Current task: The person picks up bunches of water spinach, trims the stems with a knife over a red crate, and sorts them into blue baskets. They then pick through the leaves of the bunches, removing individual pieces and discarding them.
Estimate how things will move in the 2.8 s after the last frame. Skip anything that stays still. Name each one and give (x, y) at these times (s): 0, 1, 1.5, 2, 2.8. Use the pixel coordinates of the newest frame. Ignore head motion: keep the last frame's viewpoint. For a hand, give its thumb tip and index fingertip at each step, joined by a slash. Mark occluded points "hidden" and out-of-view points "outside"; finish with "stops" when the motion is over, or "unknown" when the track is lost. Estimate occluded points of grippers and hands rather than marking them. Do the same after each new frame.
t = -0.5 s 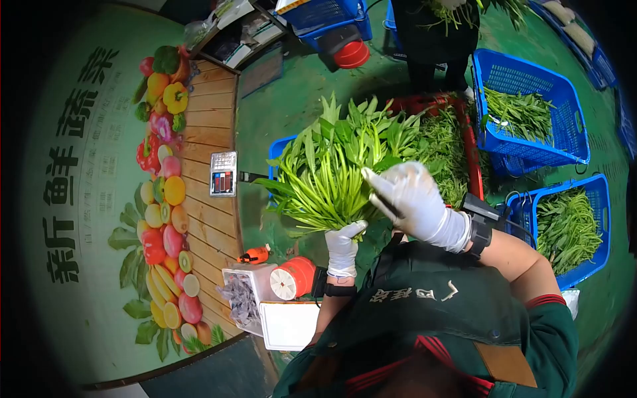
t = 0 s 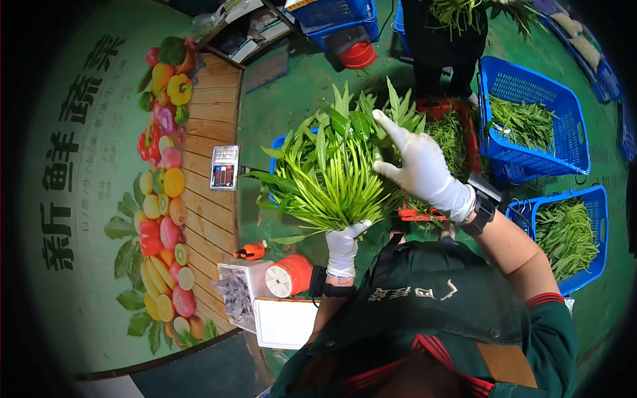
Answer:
bunch of water spinach: (333, 177) (335, 186) (342, 177) (343, 185) (363, 170)
left hand: (367, 223)/(352, 202) (353, 232)/(342, 215) (353, 237)/(354, 218) (348, 233)/(347, 214) (347, 232)/(355, 213)
right hand: (378, 165)/(379, 110) (427, 140)/(429, 136) (344, 216)/(331, 173) (374, 225)/(363, 193) (382, 225)/(383, 183)

